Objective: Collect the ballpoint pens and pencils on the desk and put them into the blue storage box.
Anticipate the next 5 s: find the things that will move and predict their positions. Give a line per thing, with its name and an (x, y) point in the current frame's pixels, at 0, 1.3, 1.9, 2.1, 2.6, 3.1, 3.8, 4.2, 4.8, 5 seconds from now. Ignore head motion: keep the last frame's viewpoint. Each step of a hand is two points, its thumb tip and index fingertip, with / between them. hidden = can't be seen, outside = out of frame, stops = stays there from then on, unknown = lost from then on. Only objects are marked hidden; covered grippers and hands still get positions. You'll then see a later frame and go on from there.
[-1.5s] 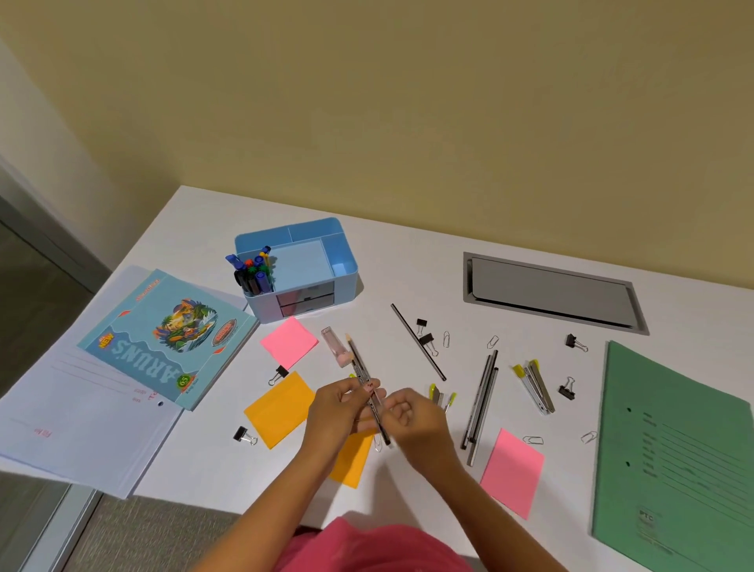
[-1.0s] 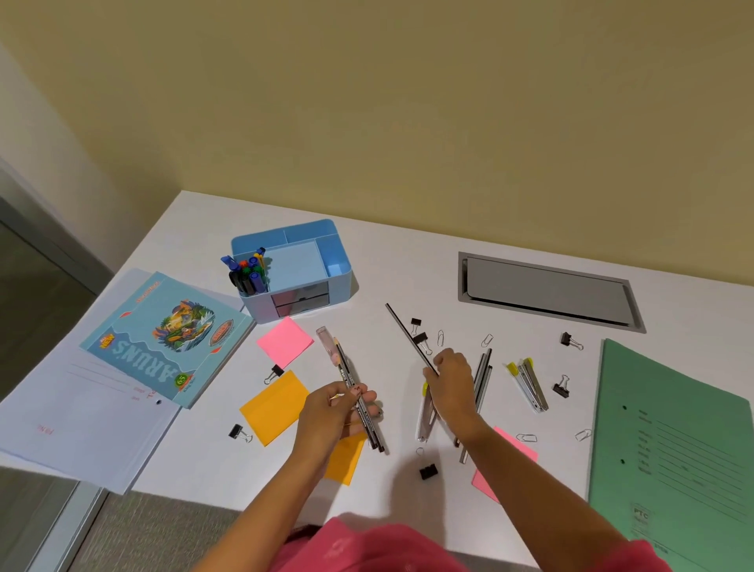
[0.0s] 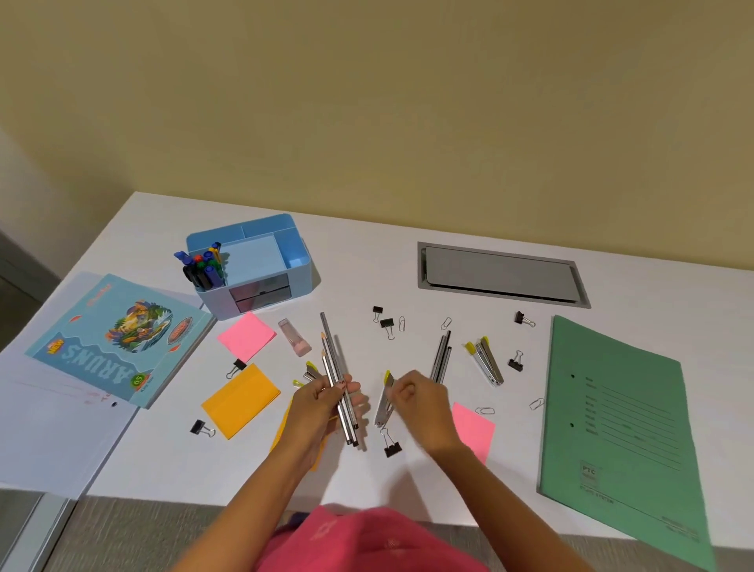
bunch of black and silver pencils: (339, 384) (379, 401) (371, 403) (366, 399) (361, 390) (346, 384) (339, 377) (334, 377) (337, 377) (341, 371)
black and silver pencil: (432, 375) (382, 404) hidden hidden hidden hidden hidden hidden hidden hidden
black and silver pencil: (437, 372) (437, 372) (447, 371) (431, 377) (370, 391) hidden hidden hidden hidden hidden
black and silver pencil: (441, 379) (441, 379) (441, 379) (441, 379) (441, 379) (429, 369) (347, 376) hidden hidden hidden
left hand: (341, 388)/(353, 385) (386, 403)/(393, 402) (375, 405)/(381, 402) (370, 403)/(377, 400) (368, 394)/(373, 389) (354, 390)/(359, 382) (341, 378)/(352, 373) (338, 379)/(346, 374) (340, 382)/(350, 378) (342, 376)/(353, 373)
right hand: (390, 390)/(395, 395) (392, 404)/(393, 408) (445, 386)/(452, 390) (441, 379)/(445, 396) (375, 409)/(379, 413) (432, 379)/(441, 377) (348, 400)/(352, 402) (354, 371)/(352, 373) (353, 311)/(356, 311) (357, 294)/(363, 291)

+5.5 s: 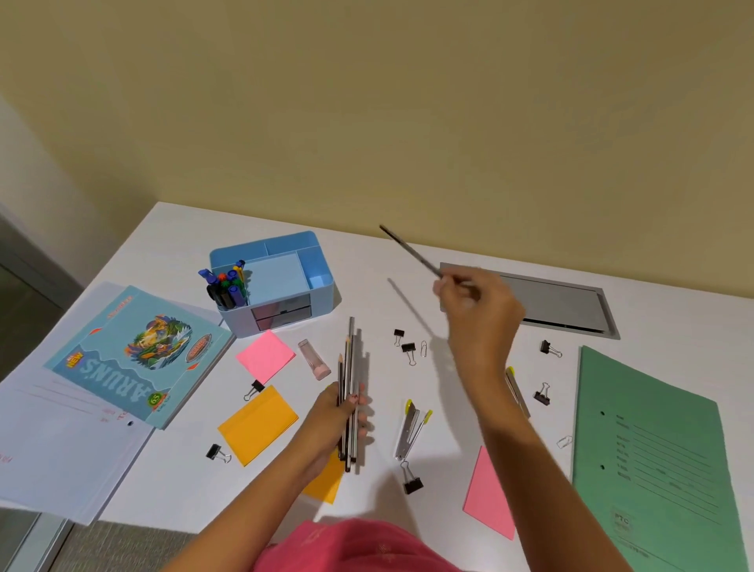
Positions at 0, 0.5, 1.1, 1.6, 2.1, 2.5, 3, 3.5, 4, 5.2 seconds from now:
bunch of black and silver pencils: (349, 395) (335, 355) (339, 332) (348, 328) (293, 286) (259, 204) (265, 237) (278, 245) stops
small pale pink tube: (315, 359) (315, 359) (315, 359) (315, 359) (315, 359) (315, 359) (315, 359) (315, 359) (315, 359) (248, 257)
left hand: (356, 393)/(367, 391) (346, 354)/(352, 340) (356, 350)/(364, 336) (337, 360)/(349, 331) (272, 336)/(264, 310) (234, 331)/(246, 310) (237, 339)/(253, 330) (235, 350)/(252, 338) (239, 362)/(253, 347) (236, 374)/(255, 357)
right hand: (449, 280)/(443, 274) (368, 386)/(362, 377) (366, 360)/(339, 349) (325, 326)/(330, 320) (289, 272)/(291, 271) (254, 200)/(253, 198) (254, 241)/(258, 239) (285, 241)/(298, 233) (303, 349)/(312, 335) (253, 253)/(244, 253)

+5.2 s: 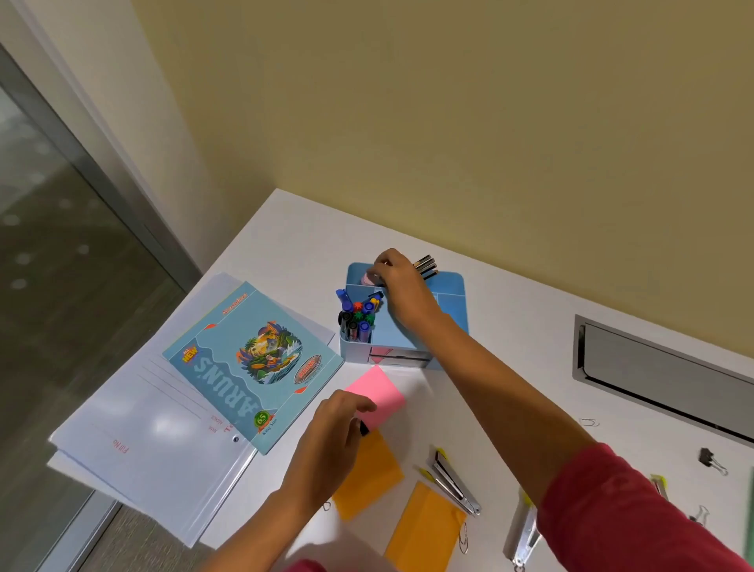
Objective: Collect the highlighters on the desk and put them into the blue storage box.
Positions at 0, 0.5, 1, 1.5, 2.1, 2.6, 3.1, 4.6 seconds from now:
small yellow-tipped metal stapler: (451, 482) (451, 482) (451, 460) (426, 484) (453, 525) (499, 555) outside (493, 532)
small yellow-tipped metal stapler: (525, 531) (525, 531) (525, 531) (525, 531) (541, 516) (518, 557) outside (505, 524)
small yellow-tipped metal stapler: (660, 486) (660, 486) (660, 486) (660, 486) (660, 486) (660, 486) (660, 486) (631, 490)
left hand: (351, 419)/(375, 406) (350, 433)/(370, 423) (391, 492)/(397, 483) (428, 498)/(432, 497) (455, 515)/(464, 527) (507, 550)/(519, 549) outside/(548, 571) (504, 525)/(527, 531)
right hand: (384, 280)/(373, 276) (427, 411)/(428, 403) (447, 474)/(454, 462) (427, 513)/(434, 485) (534, 520)/(562, 526) (530, 566)/(531, 541) outside (638, 503)/(641, 498)

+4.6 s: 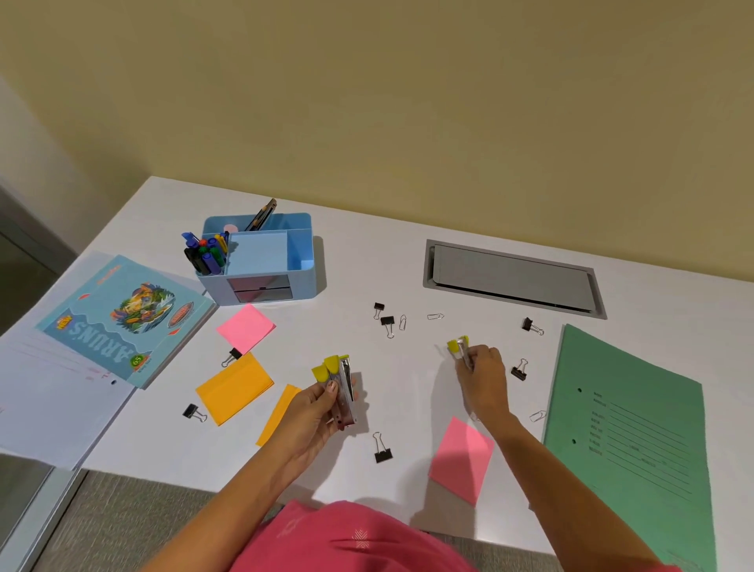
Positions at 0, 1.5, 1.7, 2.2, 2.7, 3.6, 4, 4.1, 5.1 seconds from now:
small yellow-tipped metal stapler: (330, 394) (296, 351) (291, 337) (311, 237) (299, 265) (305, 276) stops
small yellow-tipped metal stapler: (344, 389) (297, 346) (291, 329) (303, 222) (296, 251) stops
small yellow-tipped metal stapler: (463, 356) (306, 349) (300, 332) (305, 219) (302, 249) (298, 254) (297, 255) (297, 255) (298, 247)
left hand: (336, 385)/(353, 384) (294, 359)/(288, 321) (290, 341)/(277, 298) (263, 274)/(260, 265) (252, 269)/(258, 263) (252, 275)/(262, 267) (267, 276)/(272, 268) (272, 284)/(278, 267) (290, 244)/(280, 249)
right hand: (462, 361)/(467, 358) (268, 335)/(285, 332) (266, 324)/(278, 318) (300, 211)/(317, 217) (284, 246)/(312, 249) (305, 251)/(299, 249) (312, 245)/(297, 246) stops

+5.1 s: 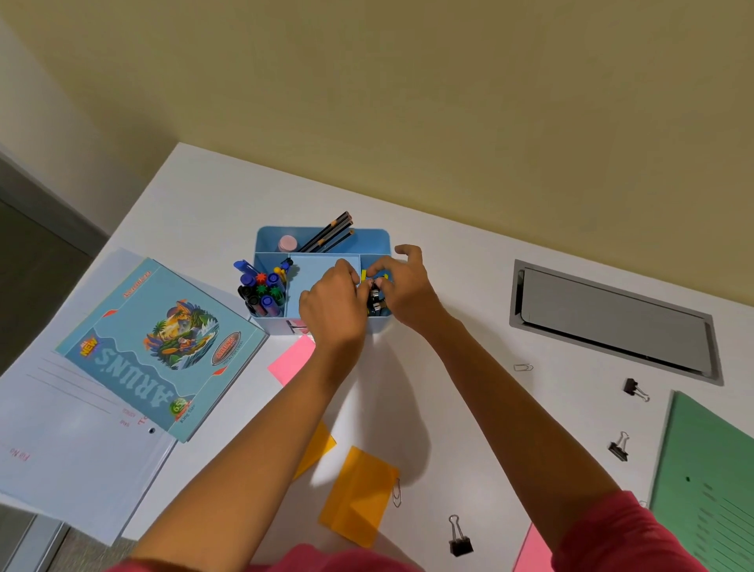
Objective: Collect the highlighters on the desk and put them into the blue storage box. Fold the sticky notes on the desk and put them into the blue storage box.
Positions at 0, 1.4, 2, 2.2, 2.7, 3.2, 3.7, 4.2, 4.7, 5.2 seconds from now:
small yellow-tipped metal stapler: (373, 278) (373, 290) (369, 281) (370, 280) (374, 291) (371, 293) (377, 293) stops
orange sticky note pad: (312, 448) (312, 448) (312, 448) (312, 448) (312, 448) (312, 448) (312, 448) (312, 448) (296, 455) (294, 458)
left hand: (364, 275)/(351, 279) (376, 322)/(362, 267) (379, 316)/(366, 291) (376, 312)/(368, 293) (373, 320)/(354, 276) (359, 307)/(363, 274) (357, 347)/(355, 301) (309, 450)/(306, 429) (285, 497)/(276, 451) (301, 481)/(275, 435)
right hand: (384, 273)/(374, 274) (382, 288)/(383, 276) (374, 281)/(375, 271) (381, 278)/(368, 270) (379, 289)/(370, 281) (378, 285)/(383, 288) (406, 292)/(401, 281) (408, 456)/(411, 436) (374, 488)/(384, 451) (356, 506)/(370, 448)

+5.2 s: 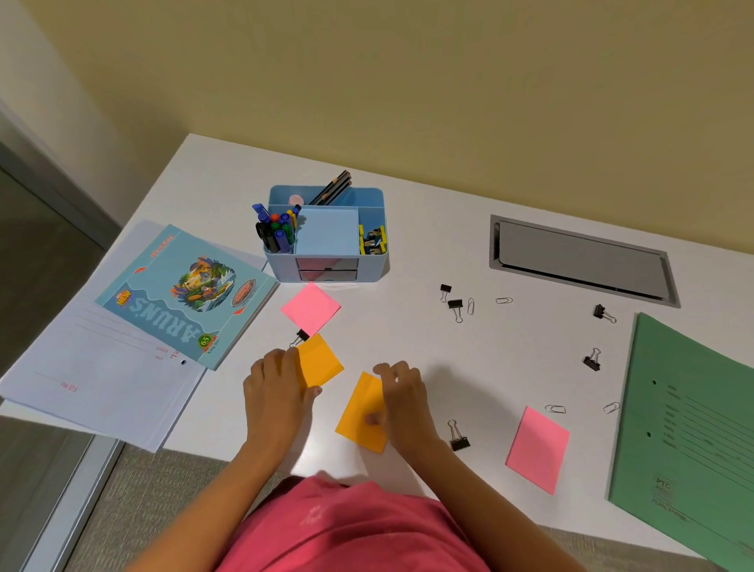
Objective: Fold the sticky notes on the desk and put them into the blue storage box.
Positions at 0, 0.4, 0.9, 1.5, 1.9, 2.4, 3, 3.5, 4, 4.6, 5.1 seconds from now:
orange sticky note pad: (310, 368) (315, 377) (318, 351) (313, 355) (325, 344) (338, 358) (349, 366) (352, 381) (320, 370) (255, 354) (286, 332)
orange sticky note pad: (368, 412) (364, 405) (342, 351) (322, 356) (332, 346) (343, 359) (353, 366) (358, 381) (328, 370) (267, 353) (298, 332)
rectangular pink sticky note pad: (538, 449) (538, 449) (538, 449) (538, 449) (538, 449) (538, 447) (466, 370) (358, 396) (320, 378) (254, 366) (285, 344)
square pink sticky note pad: (311, 309) (311, 309) (311, 309) (311, 309) (311, 309) (311, 309) (311, 309) (311, 309) (311, 309) (311, 304) (310, 341)
left hand: (316, 398)/(291, 360) (307, 374)/(297, 363) (310, 346)/(315, 333) (309, 342)/(311, 345) (315, 335)/(321, 339) (328, 348)/(332, 357) (336, 354)/(343, 351) (350, 351)/(363, 365) (316, 356)/(327, 362) (246, 354)/(258, 344) (278, 330)/(288, 320)
right hand: (366, 416)/(375, 368) (378, 391)/(379, 385) (355, 344)/(357, 342) (346, 339)/(358, 326) (497, 397)/(502, 386) (516, 437)/(571, 478) (480, 369)/(483, 371) (347, 374)/(344, 359) (348, 304)/(357, 299) (325, 310)/(337, 301) (323, 348)/(326, 356)

